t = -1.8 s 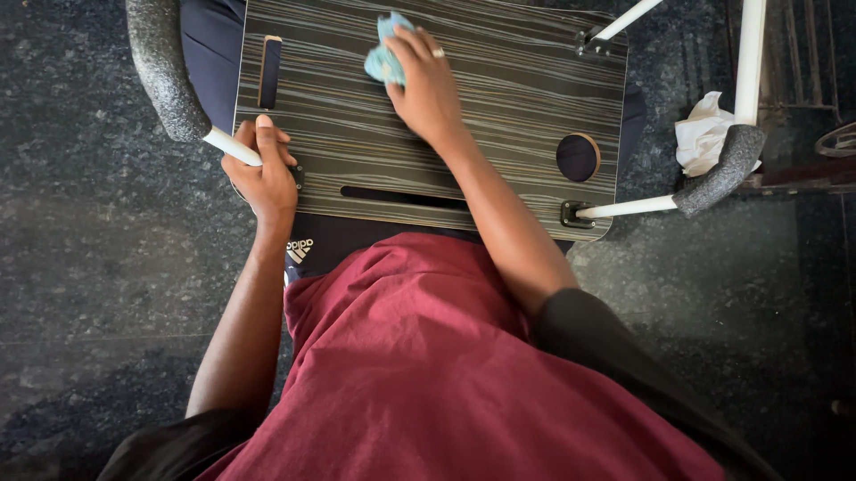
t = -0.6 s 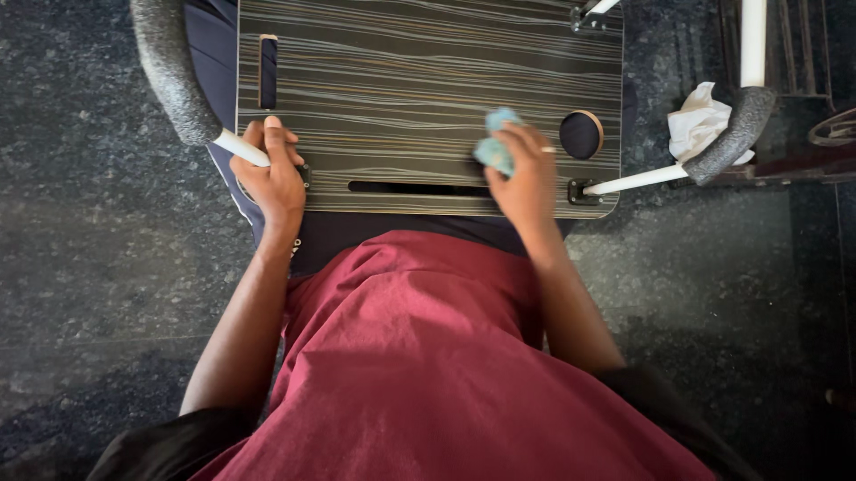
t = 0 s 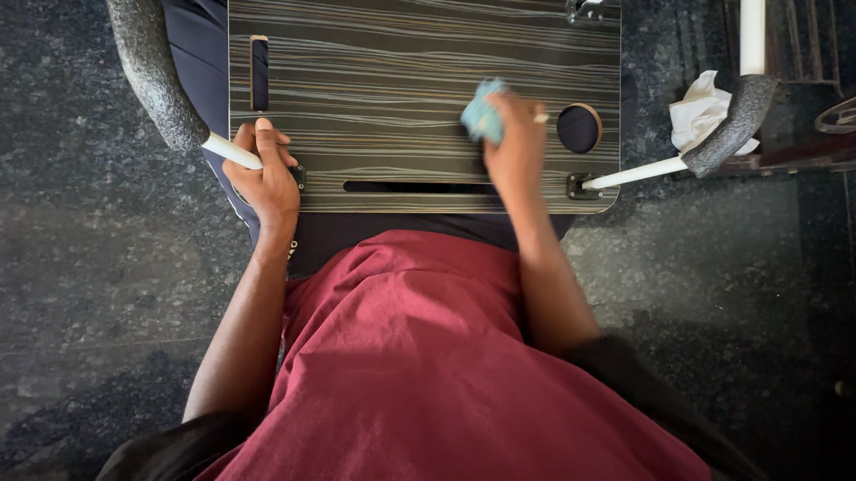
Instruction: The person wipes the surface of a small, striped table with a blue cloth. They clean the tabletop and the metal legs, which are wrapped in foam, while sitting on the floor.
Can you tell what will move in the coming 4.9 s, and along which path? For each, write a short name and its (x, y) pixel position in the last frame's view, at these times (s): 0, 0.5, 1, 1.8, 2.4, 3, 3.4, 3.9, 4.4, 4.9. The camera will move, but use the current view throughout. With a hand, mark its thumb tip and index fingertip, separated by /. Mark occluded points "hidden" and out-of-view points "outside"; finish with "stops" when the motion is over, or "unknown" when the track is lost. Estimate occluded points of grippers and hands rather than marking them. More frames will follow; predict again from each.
blue cloth: (486, 111) (520, 106) (534, 112) (523, 101) (424, 75) (512, 30) (487, 105) (381, 31) (292, 129) (285, 133)
left hand: (260, 121)/(281, 141) (261, 122)/(281, 139) (262, 122)/(282, 140) (263, 121)/(282, 140) (263, 119)/(283, 138) (263, 121)/(282, 143) (262, 119)/(282, 140) (264, 118)/(283, 138) (223, 145)/(195, 111) (189, 153)/(188, 112)
right hand: (488, 133)/(488, 98) (514, 125)/(519, 95) (531, 128)/(536, 99) (519, 127)/(522, 89) (435, 102)/(435, 61) (511, 51)/(516, 18) (491, 127)/(498, 93) (382, 64)/(381, 9) (315, 161)/(278, 123) (301, 137)/(264, 110)

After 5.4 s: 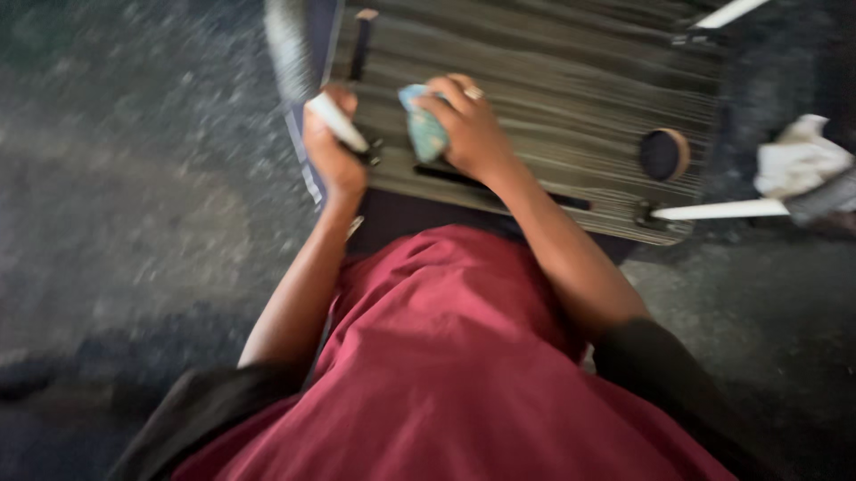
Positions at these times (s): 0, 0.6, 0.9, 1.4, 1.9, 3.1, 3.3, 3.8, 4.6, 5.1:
blue cloth: (424, 122) (546, 15) (619, 77) (651, 89) (601, 90) (578, 101) (568, 93) (518, 64) (454, 75) (479, 105)
left hand: (313, 118)/(343, 101) (369, 104)/(371, 127) stops
right hand: (449, 130)/(423, 95) (549, 44)/(558, 1) (621, 99)/(633, 63) (642, 109)/(673, 83) (587, 114)/(622, 81) (563, 132)/(595, 89) (555, 124)/(585, 79) (488, 96)/(523, 51) (444, 100)/(453, 59) (472, 132)/(482, 92)

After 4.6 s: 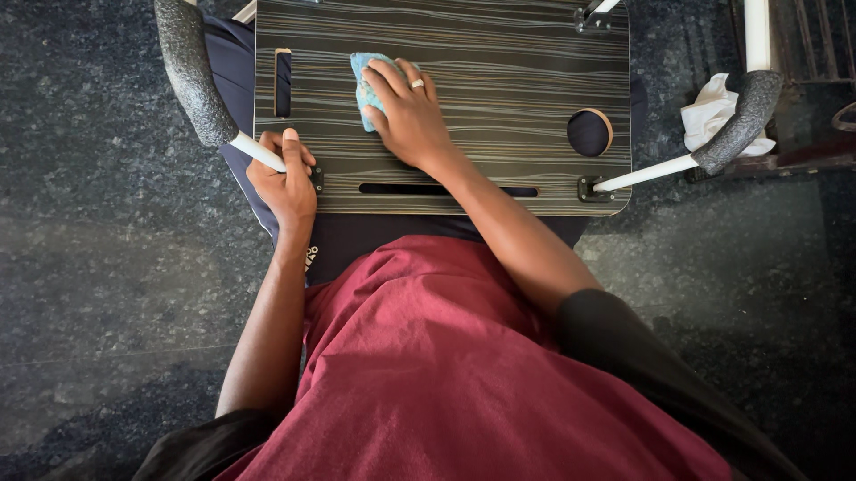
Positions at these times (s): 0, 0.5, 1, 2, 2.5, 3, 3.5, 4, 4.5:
striped folding lap table: (444, 94) (442, 96) (443, 91) (440, 97) (431, 102) (438, 107) (435, 107) (439, 109) (432, 106)
blue cloth: (372, 88) (401, 112) (379, 122) (357, 116) (462, 91) (401, 158) (522, 162) (457, 127) (505, 143)
left hand: (289, 130)/(300, 151) (290, 132)/(300, 153) (289, 129)/(300, 151) (292, 128)/(303, 150) (344, 167)/(311, 167) (399, 158)/(383, 128) (359, 136)/(370, 135) (361, 139)/(373, 142) (365, 136)/(373, 145)
right hand: (368, 113)/(367, 73) (402, 139)/(402, 99) (377, 153)/(381, 114) (359, 142)/(357, 102) (453, 108)/(462, 80) (404, 191)/(399, 158) (503, 172)/(518, 155) (451, 150)/(458, 119) (490, 157)/(499, 134)

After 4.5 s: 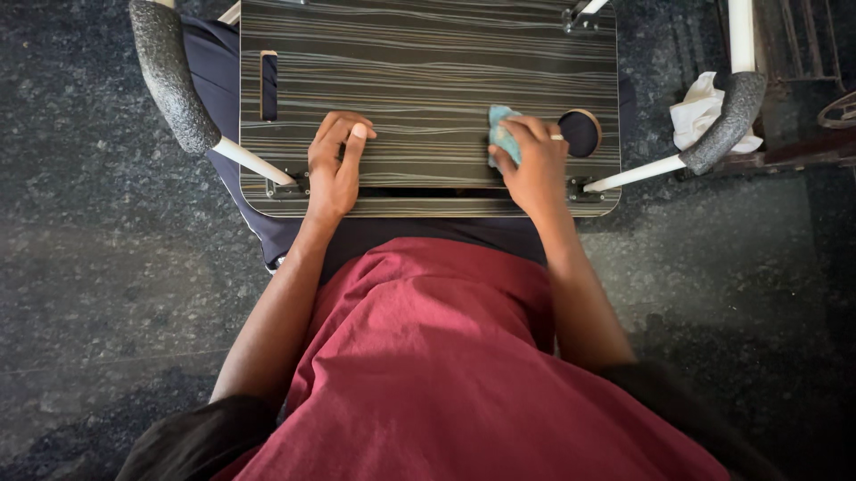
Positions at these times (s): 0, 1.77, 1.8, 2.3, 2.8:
striped folding lap table: (429, 96) (411, 90) (412, 87) (429, 66) (436, 76)
blue cloth: (504, 135) (399, 88) (381, 84) (378, 58) (379, 69)
left hand: (361, 127)/(369, 136) (378, 114)/(369, 113) (378, 112)/(369, 112) (380, 112)/(370, 96) (384, 118)/(377, 105)
right hand: (489, 149)/(498, 125) (411, 106)/(398, 82) (409, 115)/(394, 89) (388, 80)/(384, 45) (390, 92)/(377, 62)

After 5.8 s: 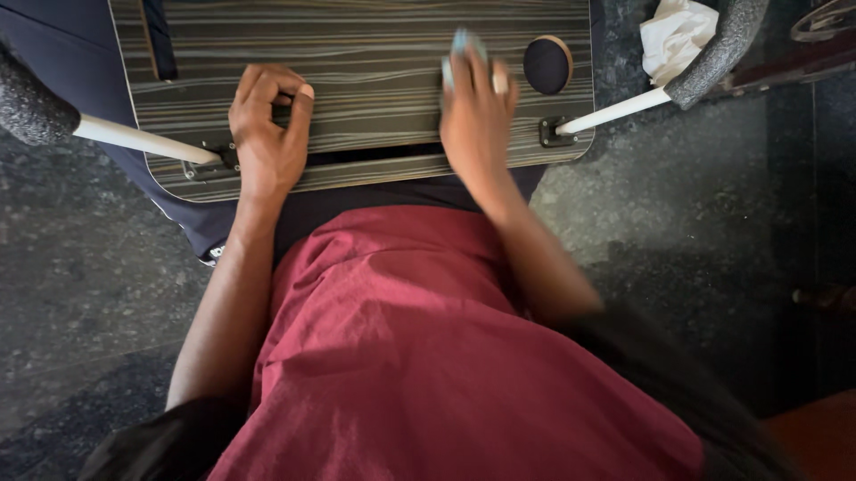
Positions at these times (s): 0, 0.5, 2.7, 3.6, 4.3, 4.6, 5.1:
striped folding lap table: (354, 47) (361, 51) (356, 42) (342, 52) (334, 45) (332, 46) (333, 55)
blue cloth: (463, 56) (629, 136) hidden (576, 46) outside outside (478, 50)
left hand: (305, 88)/(298, 95) (302, 87)/(298, 95) (302, 89)/(296, 95) (302, 103)/(295, 108) (299, 102)/(289, 105) (298, 103)/(288, 103) (236, 154)/(165, 162)
right hand: (453, 89)/(459, 56) (634, 124)/(656, 105) unknown

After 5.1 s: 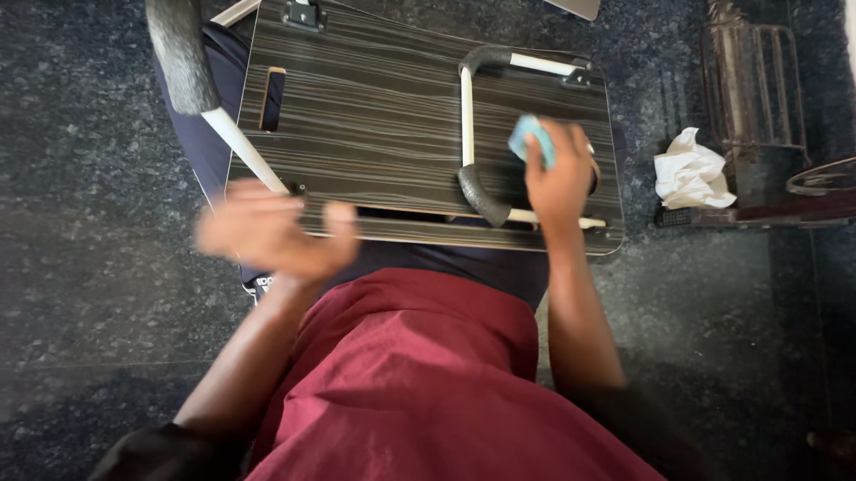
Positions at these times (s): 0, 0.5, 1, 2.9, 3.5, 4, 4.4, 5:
striped folding lap table: (431, 131) (468, 135) (450, 126) (433, 121) stops
blue cloth: (535, 142) (547, 163) (550, 161) (428, 15) (411, 39) (411, 42) (380, 40) (382, 88)
left hand: (333, 191)/(285, 188) (398, 130)/(369, 79) (456, 189)/(449, 149) (437, 189)/(423, 187) (433, 198)/(420, 193) (434, 197)/(420, 195) (433, 199)/(422, 192) (433, 198)/(424, 186)
right hand: (526, 133)/(536, 121) (542, 159)/(555, 149) (545, 155)/(558, 146) (346, 2)/outside (361, 52)/(359, 29) (359, 67)/(362, 41) (332, 75)/(323, 48) (338, 104)/(331, 85)

